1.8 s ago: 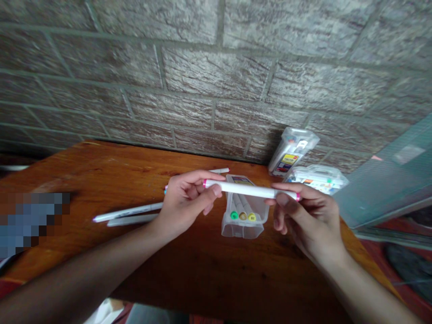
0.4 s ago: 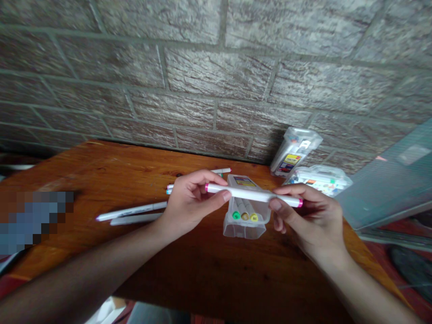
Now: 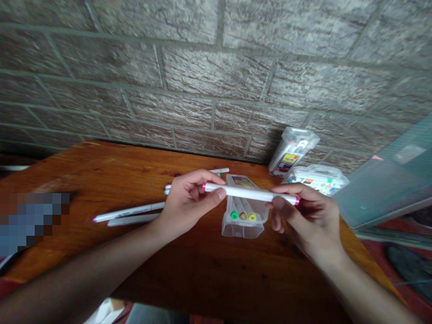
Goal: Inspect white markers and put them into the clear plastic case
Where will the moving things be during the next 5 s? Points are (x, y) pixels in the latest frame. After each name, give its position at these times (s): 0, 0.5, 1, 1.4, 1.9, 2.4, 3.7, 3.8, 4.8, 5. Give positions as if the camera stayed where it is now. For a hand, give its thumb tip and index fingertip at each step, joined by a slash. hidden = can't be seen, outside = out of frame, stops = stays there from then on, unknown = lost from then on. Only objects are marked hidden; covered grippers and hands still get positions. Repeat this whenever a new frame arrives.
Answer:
white marker with pink ends: (250, 193) (250, 194) (251, 194) (251, 195) (251, 195) (251, 190) (248, 182) stops
left hand: (232, 192)/(226, 189) (232, 194)/(227, 190) (230, 193)/(227, 190) (231, 194)/(227, 190) (230, 194)/(227, 190) (220, 184)/(226, 180) (211, 174)/(218, 171) stops
right hand: (273, 198)/(271, 191) (272, 198)/(270, 192) (271, 199)/(271, 194) (272, 198)/(270, 194) (269, 199)/(271, 193) (279, 191)/(275, 184) (290, 184)/(278, 178) stops

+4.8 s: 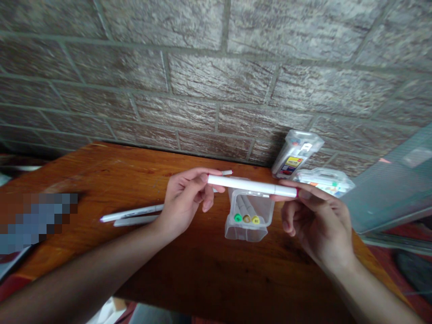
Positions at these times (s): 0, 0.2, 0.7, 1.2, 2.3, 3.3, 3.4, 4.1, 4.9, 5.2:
white marker with pink ends: (252, 185) (253, 187) (254, 187) (255, 194) (255, 197) (254, 197) (254, 196) (254, 189) (254, 185) (254, 185)
left hand: (213, 174)/(222, 174) (216, 176)/(222, 175) (221, 183)/(224, 177) (232, 194)/(227, 188) (231, 197)/(227, 193) (236, 198)/(227, 194) (236, 195)/(226, 192) (226, 184)/(227, 179) (216, 184)/(227, 173) (213, 183)/(226, 173)
right hand: (297, 189)/(284, 181) (297, 189)/(284, 180) (296, 186)/(285, 184) (277, 201)/(284, 198) (273, 201)/(278, 197) (271, 202)/(278, 198) (273, 202)/(278, 198) (282, 196)/(279, 185) (295, 186)/(286, 177) (297, 187)/(287, 178)

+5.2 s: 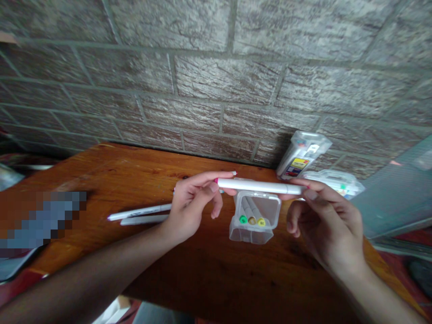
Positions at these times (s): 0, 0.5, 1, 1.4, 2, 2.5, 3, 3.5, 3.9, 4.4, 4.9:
white marker with pink ends: (261, 186) (259, 185) (259, 185) (259, 185) (261, 193) (262, 202) stops
left hand: (219, 184)/(232, 174) (219, 177)/(230, 170) (217, 176)/(229, 169) (217, 176)/(228, 170) (238, 193)/(235, 185) (245, 206)/(234, 198) (239, 200)/(238, 196) (238, 195)/(239, 193) (240, 201)/(241, 194) (238, 196)/(238, 195) (241, 198)/(238, 196)
right hand: (305, 189)/(294, 179) (306, 189)/(292, 177) (312, 192)/(295, 177) (308, 193)/(295, 177) (284, 199)/(290, 195) (281, 203)/(287, 201) (278, 205)/(279, 199) (285, 203)/(281, 197) (278, 207)/(280, 199) stops

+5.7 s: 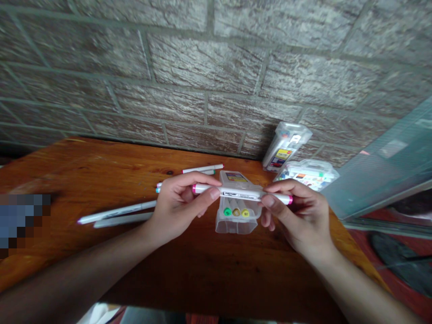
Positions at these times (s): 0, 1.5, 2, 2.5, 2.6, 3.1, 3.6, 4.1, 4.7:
left hand: (224, 191)/(221, 189) (219, 188)/(220, 186) (217, 186)/(220, 185) (219, 189)/(222, 187) (219, 188)/(222, 186) (220, 189)/(221, 187) (223, 191)/(223, 188) (219, 185)/(222, 183) (215, 183)/(220, 178)
right hand: (262, 197)/(265, 194) (258, 204)/(264, 193) (259, 200)/(261, 190) (265, 196)/(263, 191) (266, 195)/(263, 190) (263, 197)/(262, 191) (259, 200)/(262, 193) (267, 193)/(263, 187) (270, 190)/(265, 182)

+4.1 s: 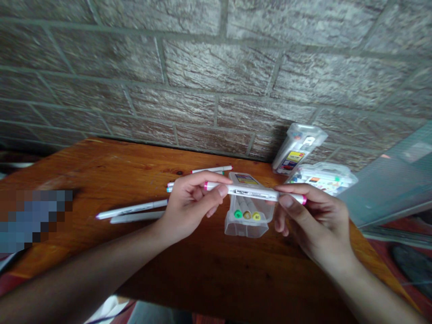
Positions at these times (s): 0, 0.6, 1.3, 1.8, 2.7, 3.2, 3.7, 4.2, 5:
white marker with pink ends: (254, 193) (255, 190) (256, 185) stops
left hand: (231, 187)/(233, 185) (226, 185)/(232, 180) (219, 177)/(226, 177) (218, 174)/(225, 170) (209, 170)/(222, 164) (210, 173)/(224, 166) stops
right hand: (281, 196)/(276, 190) (283, 194)/(278, 185) (290, 187)/(282, 182) (291, 185)/(286, 178) (300, 185)/(288, 174) (299, 183)/(288, 176) (301, 189)/(290, 176) (294, 194)/(290, 177) (300, 183)/(287, 180)

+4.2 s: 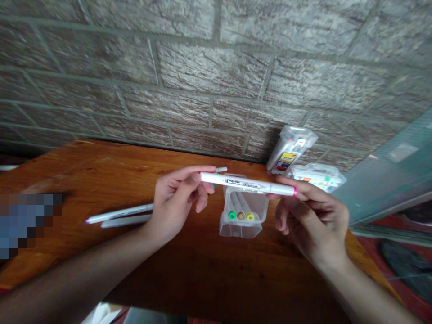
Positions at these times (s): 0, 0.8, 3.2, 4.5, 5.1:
white marker with pink ends: (248, 184) (247, 184) (271, 181) (246, 99) (287, 105)
left hand: (204, 172)/(214, 167) (206, 175)/(216, 167) (27, 161)/(26, 155) (249, 90)/(251, 83) (270, 126)/(286, 66)
right hand: (285, 195)/(281, 177) (291, 184)/(278, 181) (279, 192)/(275, 184) (240, 129)/(240, 123) (255, 129)/(251, 121)

